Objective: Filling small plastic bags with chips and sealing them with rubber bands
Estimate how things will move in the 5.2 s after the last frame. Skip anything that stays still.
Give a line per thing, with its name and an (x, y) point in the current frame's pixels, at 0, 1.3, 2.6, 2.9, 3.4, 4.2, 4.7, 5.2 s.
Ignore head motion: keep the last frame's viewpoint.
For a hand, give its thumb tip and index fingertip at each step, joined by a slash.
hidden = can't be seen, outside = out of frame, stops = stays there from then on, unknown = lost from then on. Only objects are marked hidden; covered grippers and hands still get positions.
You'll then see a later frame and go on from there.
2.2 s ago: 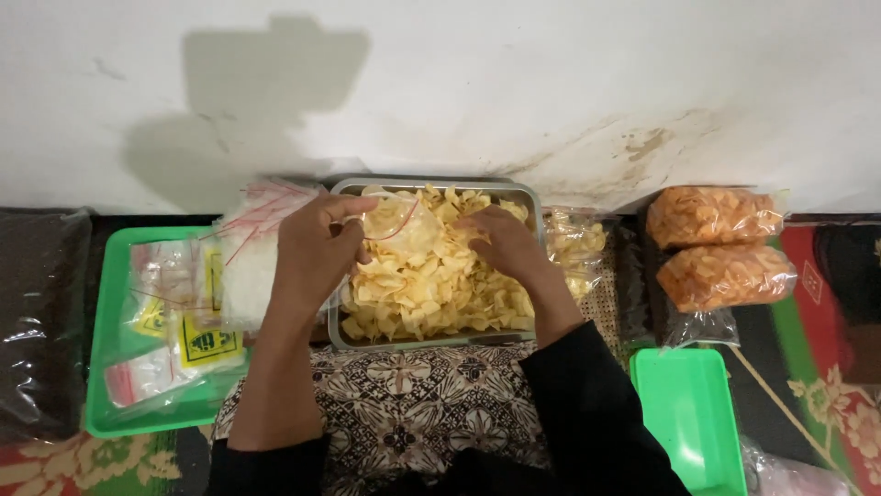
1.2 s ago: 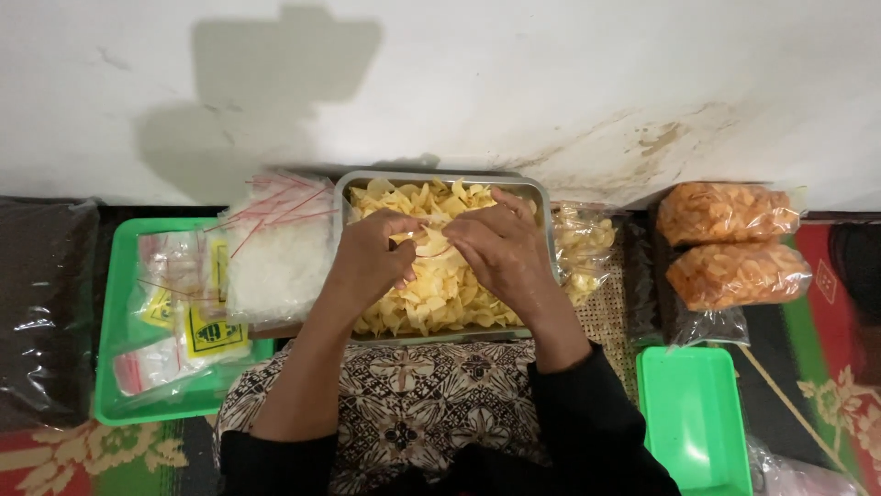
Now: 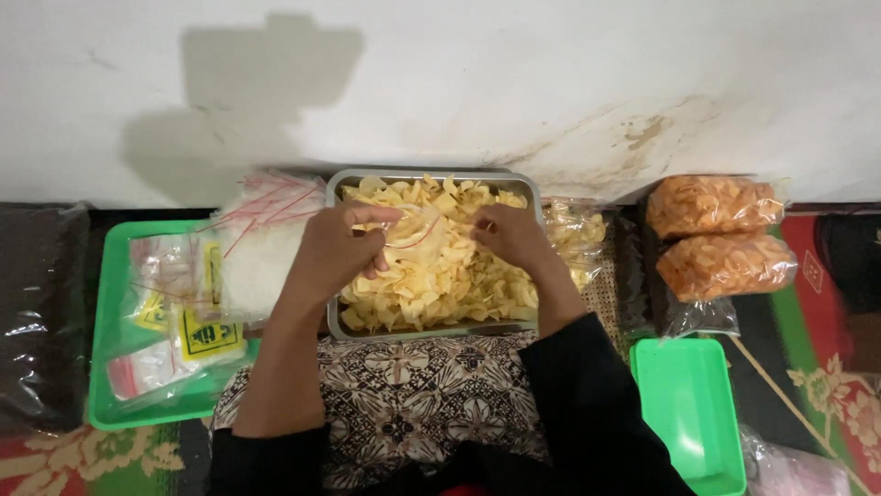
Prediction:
left hand: (377, 240)/(392, 222) (380, 229)/(396, 210) (387, 232)/(403, 211) (381, 227)/(399, 203) (382, 230)/(402, 209) stops
right hand: (474, 236)/(473, 230) (482, 225)/(473, 215) (466, 200)/(456, 190) (456, 231)/(446, 220) (460, 232)/(459, 226) (480, 199)/(464, 192) (464, 244)/(459, 229) (468, 225)/(469, 218)

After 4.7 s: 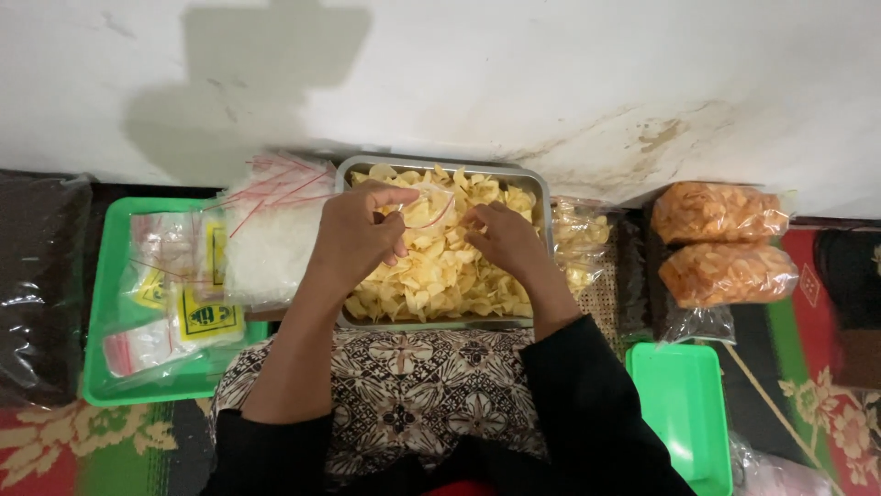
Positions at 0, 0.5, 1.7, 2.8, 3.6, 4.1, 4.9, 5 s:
small clear plastic bag with red zip line: (425, 218) (428, 224) (436, 238) (424, 219) (434, 235) (438, 227) stops
left hand: (398, 219)/(417, 199) (400, 222)/(419, 200) (413, 236)/(426, 218) (396, 223)/(418, 202) (412, 233)/(428, 212) (408, 230)/(427, 209) stops
right hand: (474, 239)/(469, 224) (479, 220)/(481, 213) (459, 210)/(456, 209) (476, 258)/(473, 252) (454, 220)/(445, 223) (476, 195)/(463, 191) (506, 232)/(506, 213) (514, 233)/(513, 215)

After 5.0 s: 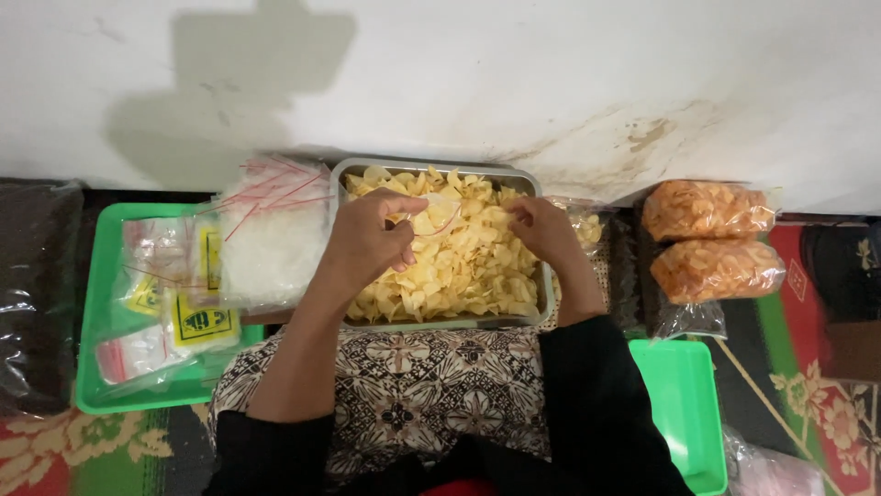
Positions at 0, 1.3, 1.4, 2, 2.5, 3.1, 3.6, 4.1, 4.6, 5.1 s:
small clear plastic bag with red zip line: (434, 222) (442, 237) (442, 238) (442, 227) (443, 225) (452, 241) (457, 247) (441, 219) (440, 221) (452, 233)
left hand: (404, 227)/(423, 207) (418, 236)/(433, 217) (420, 236)/(434, 218) (413, 231)/(430, 212) (417, 226)/(431, 205) (433, 237)/(445, 221) (433, 240)/(443, 222) (414, 221)/(431, 200) (408, 227)/(427, 199) (417, 235)/(438, 212)
right hand: (510, 231)/(509, 214) (472, 236)/(468, 224) (468, 234)/(463, 221) (490, 215)/(491, 207) (495, 209)/(504, 200) (467, 231)/(467, 224) (479, 233)/(463, 230) (488, 232)/(487, 226) (479, 227)/(477, 215) (476, 242)/(481, 228)

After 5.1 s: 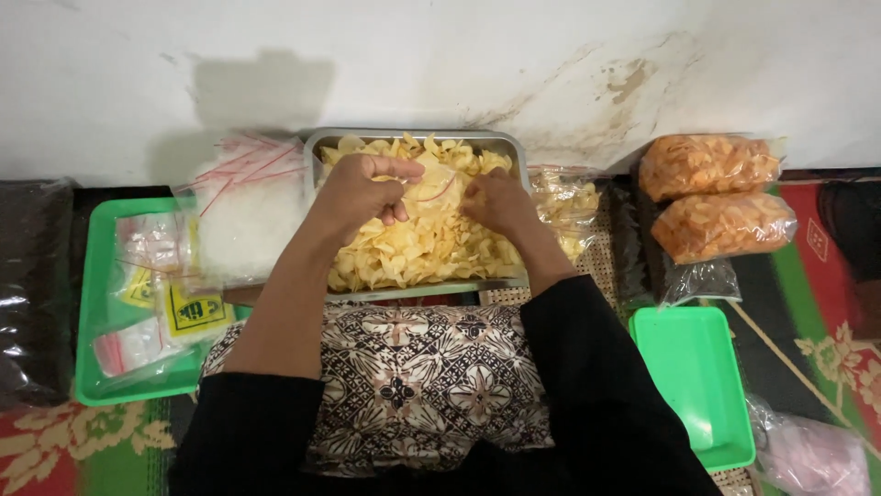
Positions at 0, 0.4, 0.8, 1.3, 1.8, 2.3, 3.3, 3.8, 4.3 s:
left hand: (393, 193)/(415, 170) (403, 196)/(425, 175) (414, 185)/(425, 175) (409, 192)/(433, 177) stops
right hand: (464, 210)/(469, 196) (465, 216)/(472, 203) (475, 212)/(475, 196) (486, 197)/(486, 182) (443, 193)/(446, 181) (487, 183)/(486, 177) (465, 219)/(466, 216) (481, 202)/(481, 196) (451, 183)/(443, 175)

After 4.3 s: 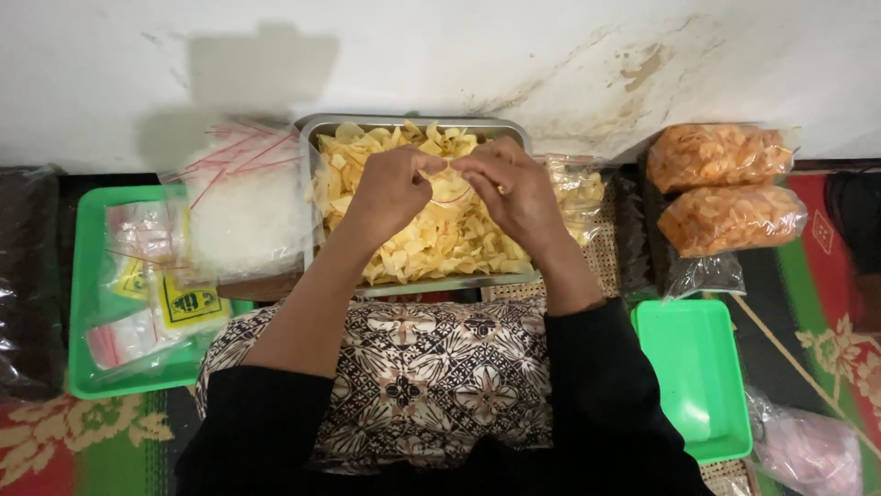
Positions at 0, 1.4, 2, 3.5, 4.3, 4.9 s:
right hand: (465, 173)/(457, 164) (473, 199)/(485, 178) (484, 186)/(492, 183) (491, 186)/(489, 181) (474, 208)/(473, 188) (477, 203)/(477, 193)

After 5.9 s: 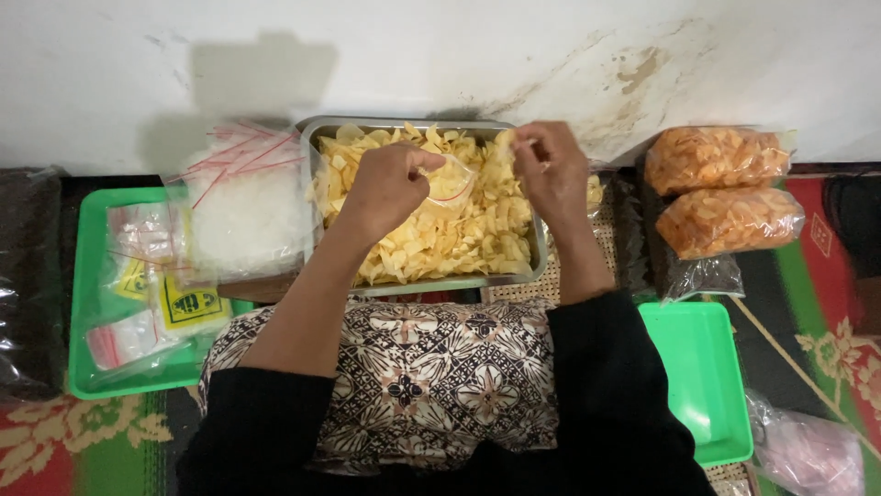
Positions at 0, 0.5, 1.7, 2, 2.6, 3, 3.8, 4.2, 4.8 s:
right hand: (509, 147)/(508, 144) (468, 159)/(451, 155) (490, 188)/(494, 184) (484, 150)/(479, 143) (480, 202)/(475, 192) (468, 216)/(469, 205) (473, 207)/(472, 201) (490, 185)/(487, 177) (474, 166)/(448, 159)

